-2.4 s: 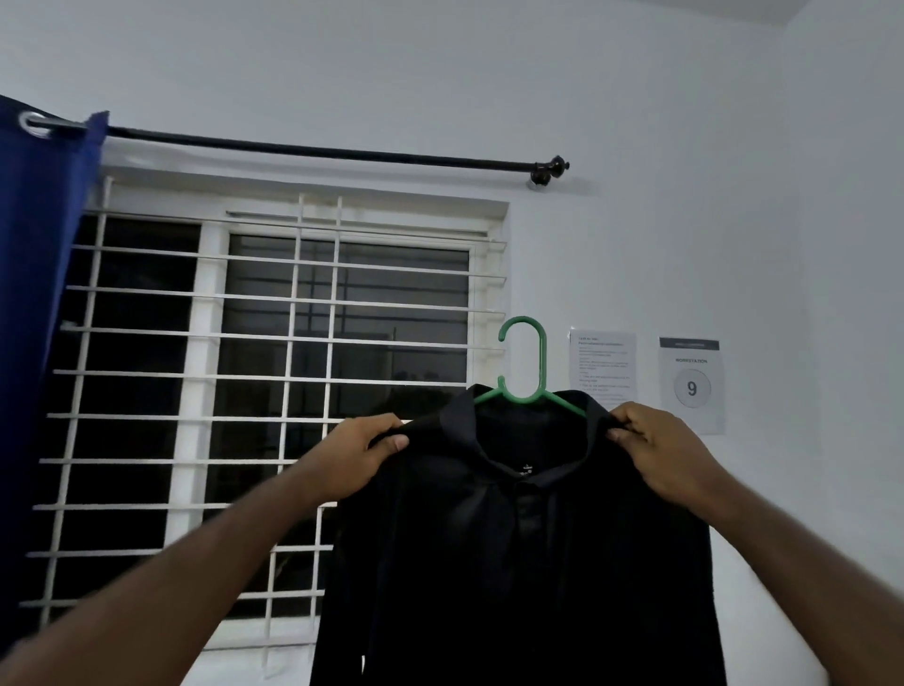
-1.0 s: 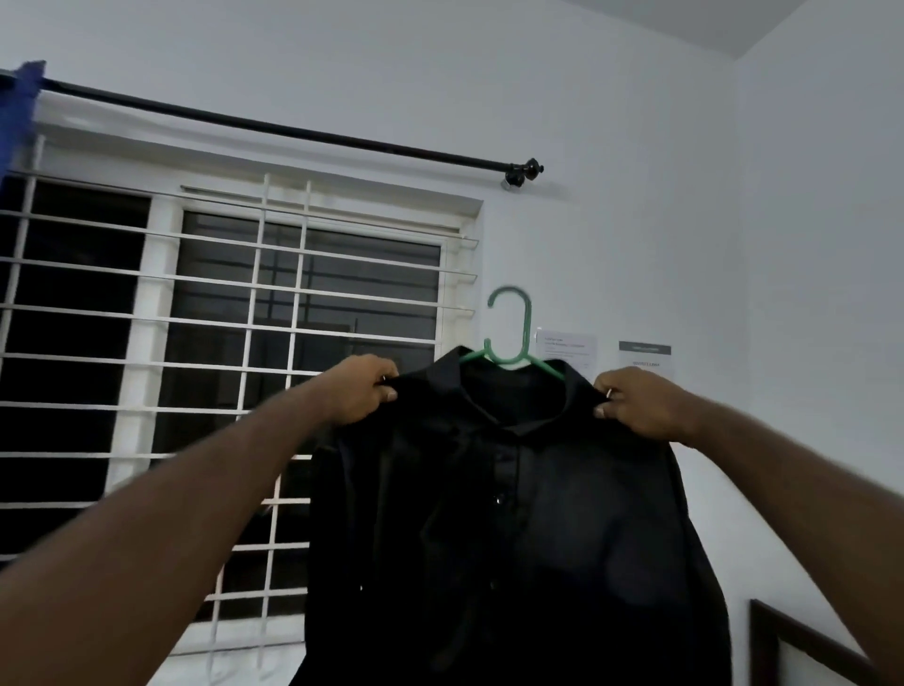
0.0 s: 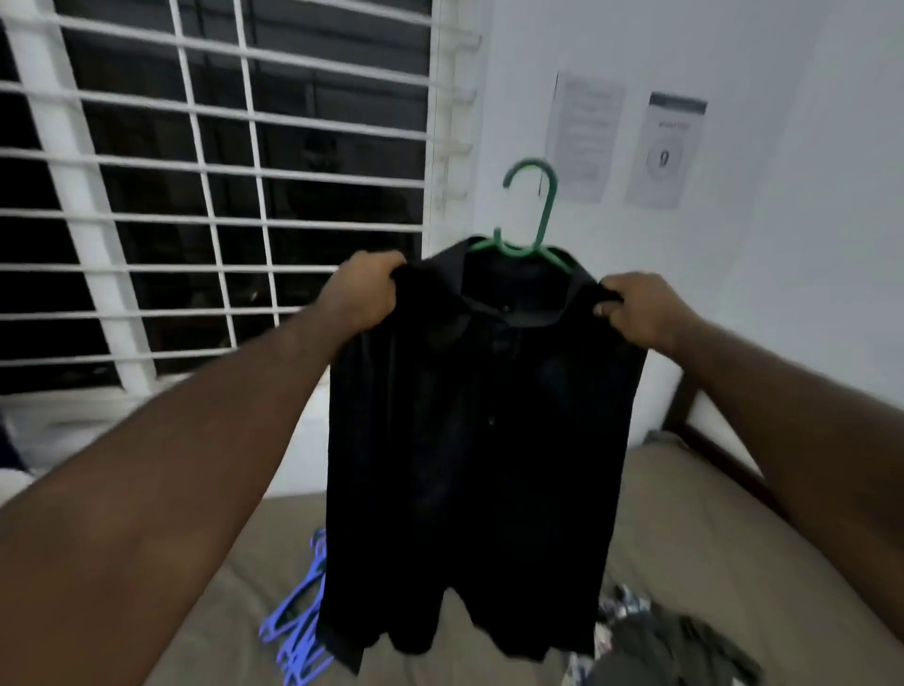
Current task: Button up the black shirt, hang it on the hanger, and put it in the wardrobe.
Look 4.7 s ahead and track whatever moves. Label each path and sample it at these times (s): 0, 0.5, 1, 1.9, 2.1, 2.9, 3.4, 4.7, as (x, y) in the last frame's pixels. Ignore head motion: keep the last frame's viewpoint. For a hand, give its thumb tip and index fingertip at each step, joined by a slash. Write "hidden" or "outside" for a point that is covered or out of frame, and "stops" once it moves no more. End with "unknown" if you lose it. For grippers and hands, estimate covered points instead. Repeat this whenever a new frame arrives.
black button-up shirt: (480, 446) outside outside outside outside hidden hidden hidden
green plastic hanger: (520, 249) outside outside outside hidden hidden hidden hidden
left hand: (381, 284)/(400, 277) outside outside outside outside unknown
right hand: (600, 315)/(604, 313) outside outside outside unknown

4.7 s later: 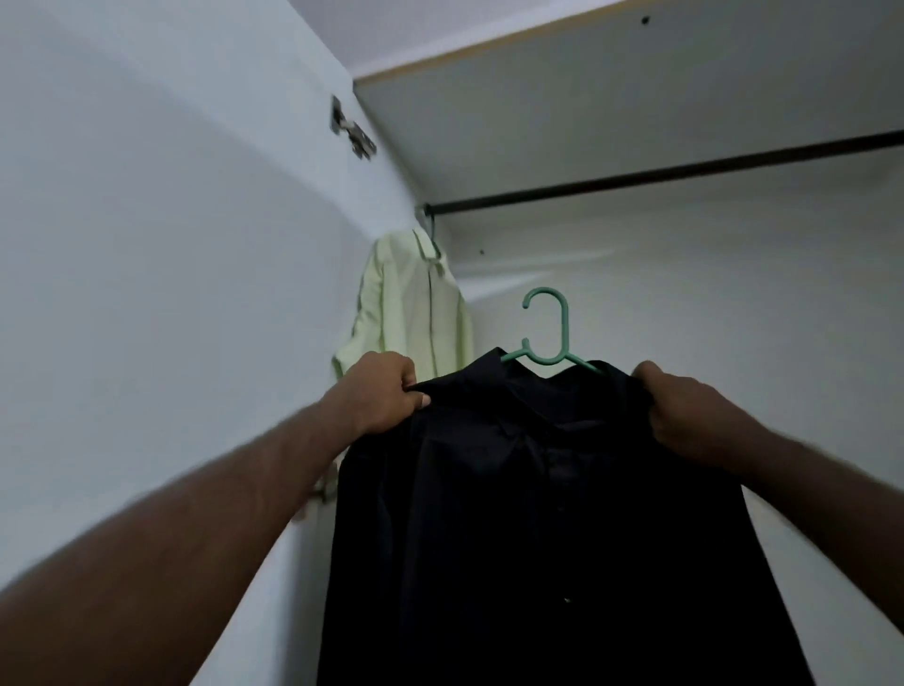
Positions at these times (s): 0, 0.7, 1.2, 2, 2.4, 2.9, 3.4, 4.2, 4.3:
black button-up shirt: (551, 552) (463, 357) (440, 350) (404, 333) (398, 333) (396, 341) (412, 351) (401, 360) (399, 365)
green plastic hanger: (547, 358) (495, 247) (471, 244) (443, 226) (436, 230) stops
left hand: (426, 398)/(407, 395) (431, 253)/(421, 235) (401, 260)/(403, 247) (386, 211)/(407, 208) (375, 232)/(394, 224) (372, 240)/(371, 213) (371, 259)/(359, 261) (339, 241)/(320, 233) (330, 234)/(307, 226)
right hand: (649, 403)/(643, 395) (551, 297)/(539, 282) (509, 294)/(502, 281) (458, 265)/(457, 258) (452, 271)/(451, 261) (456, 276)/(463, 263) (421, 255)/(419, 256) (366, 298)/(359, 267) (364, 305)/(356, 273)

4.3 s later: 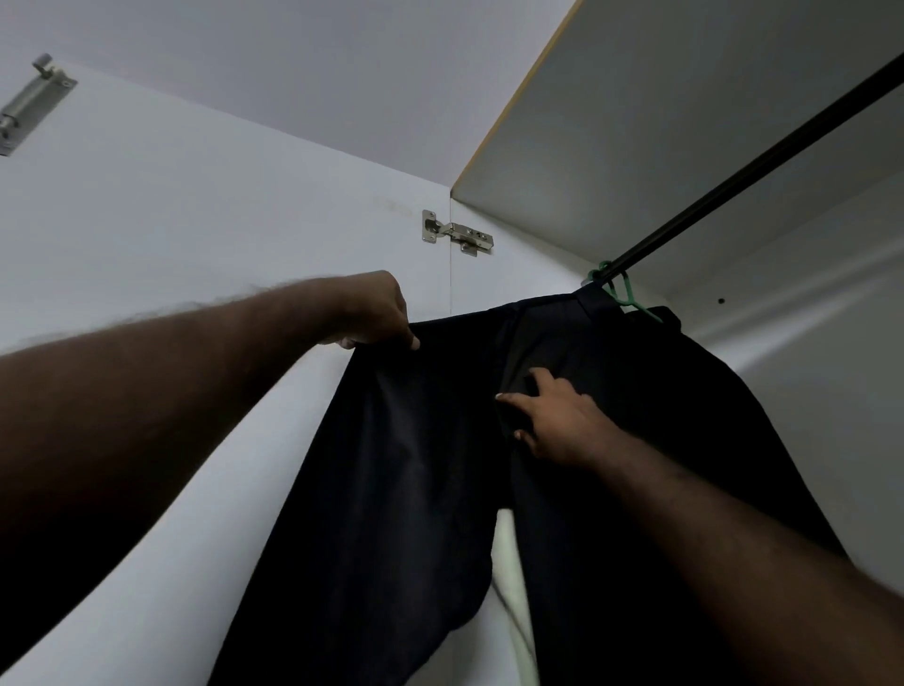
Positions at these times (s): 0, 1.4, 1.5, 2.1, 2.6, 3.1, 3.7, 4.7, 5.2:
black button-up shirt: (586, 523) (782, 616) (778, 609) (744, 577) (703, 589) (630, 548) (688, 630) (721, 651) (709, 637)
left hand: (416, 347)/(388, 348) (595, 543)/(552, 512) (627, 536)/(576, 510) (534, 448)/(558, 411) (474, 476)/(507, 445) (462, 433)/(481, 431) (502, 471)/(455, 458) (471, 567)/(464, 530) (496, 532)/(475, 480)
right hand: (514, 430)/(496, 388) (680, 349)/(686, 362) (686, 337)/(695, 353) (678, 319)/(695, 355) (601, 381)/(633, 415) (567, 326)/(570, 334) (556, 638)/(555, 617) outside (627, 673)/(636, 651)

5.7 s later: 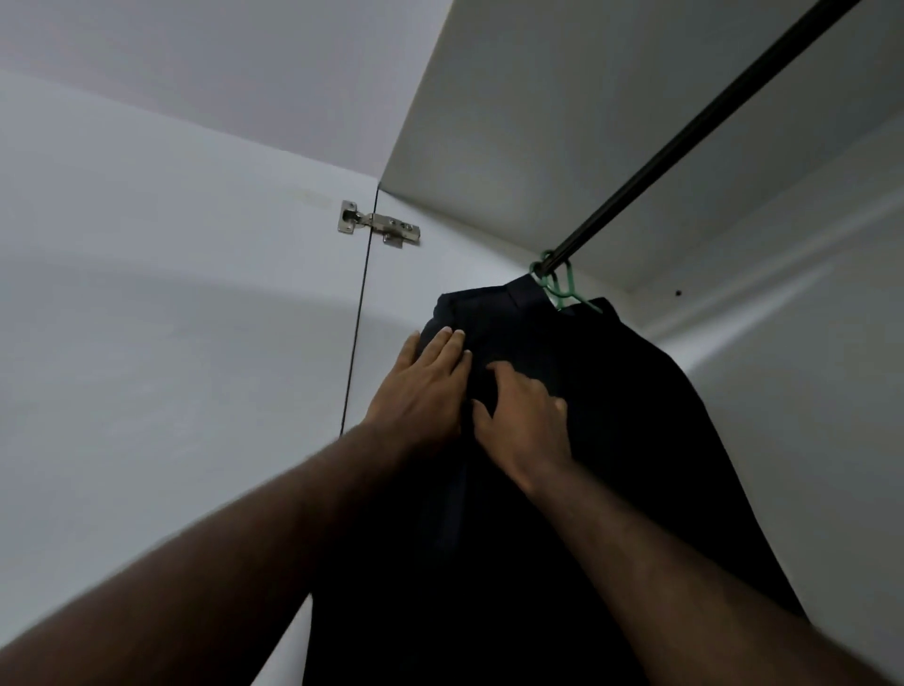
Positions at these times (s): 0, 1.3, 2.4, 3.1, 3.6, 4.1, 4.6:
black button-up shirt: (544, 530) (536, 491) (579, 498) (590, 503) (593, 499) (619, 482) (631, 480)
left hand: (469, 386)/(470, 335) (498, 373)/(482, 345) (668, 477)/(669, 436) (636, 478)/(634, 447) (658, 458)/(658, 405) (670, 328)/(674, 307) (670, 326)/(680, 318)
right hand: (472, 396)/(490, 361) (503, 302)/(528, 289) (728, 401)/(719, 423) (769, 394)/(790, 431) (843, 402)/(872, 394) (823, 382)/(848, 392) (868, 392)/(902, 401)

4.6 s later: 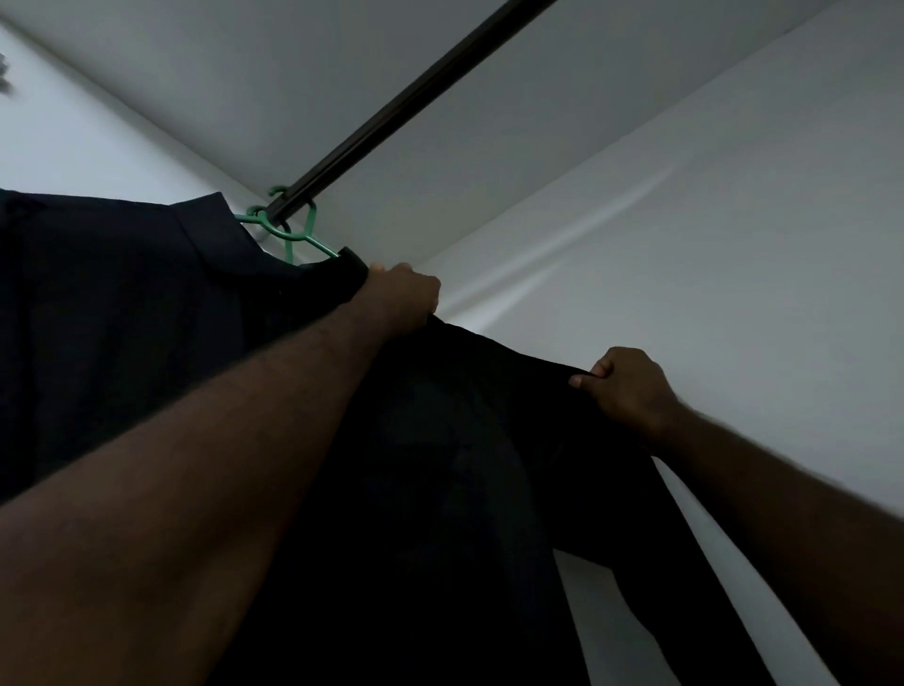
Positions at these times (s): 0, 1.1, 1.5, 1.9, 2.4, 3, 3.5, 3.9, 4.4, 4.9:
black button-up shirt: (353, 495) (342, 535) (275, 654) outside outside outside outside outside outside outside
left hand: (414, 304)/(425, 298) (562, 429)/(534, 421) (604, 430)/(558, 404) outside/(469, 667) outside unknown
right hand: (572, 379)/(594, 386) (668, 517)/(685, 486) outside/(550, 612) outside outside unknown

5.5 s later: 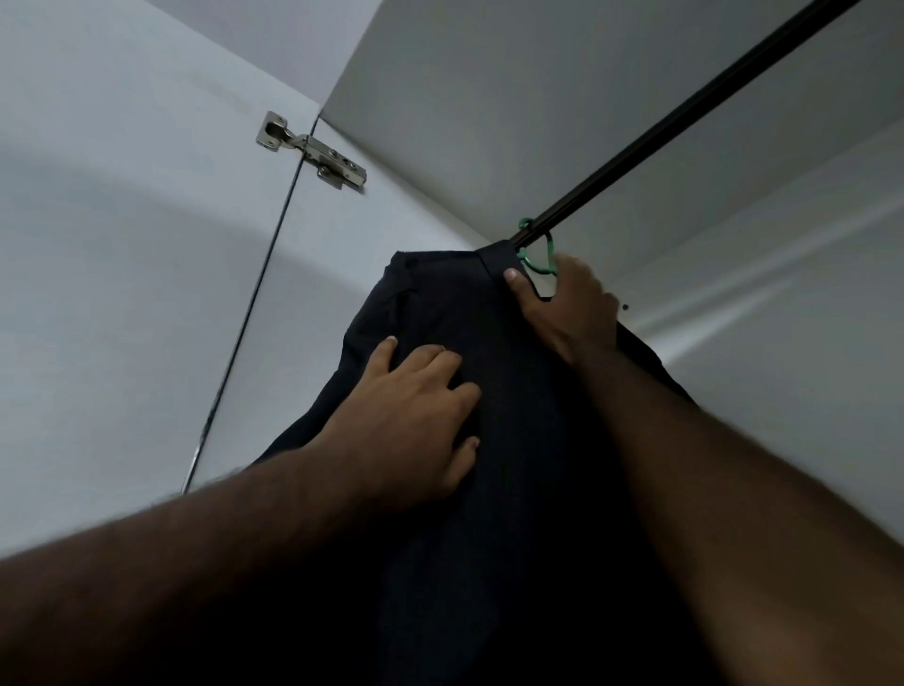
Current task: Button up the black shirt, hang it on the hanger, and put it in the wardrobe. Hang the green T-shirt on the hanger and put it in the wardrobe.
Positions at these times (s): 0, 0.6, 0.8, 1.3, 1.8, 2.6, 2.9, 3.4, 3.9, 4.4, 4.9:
black button-up shirt: (487, 509) (470, 527) (478, 573) outside hidden hidden hidden hidden hidden hidden hidden
left hand: (485, 428)/(477, 389) (442, 482)/(451, 422) (409, 562)/(421, 474) outside unknown
right hand: (512, 271)/(550, 260) (459, 295)/(503, 286) (439, 372)/(476, 338) outside unknown

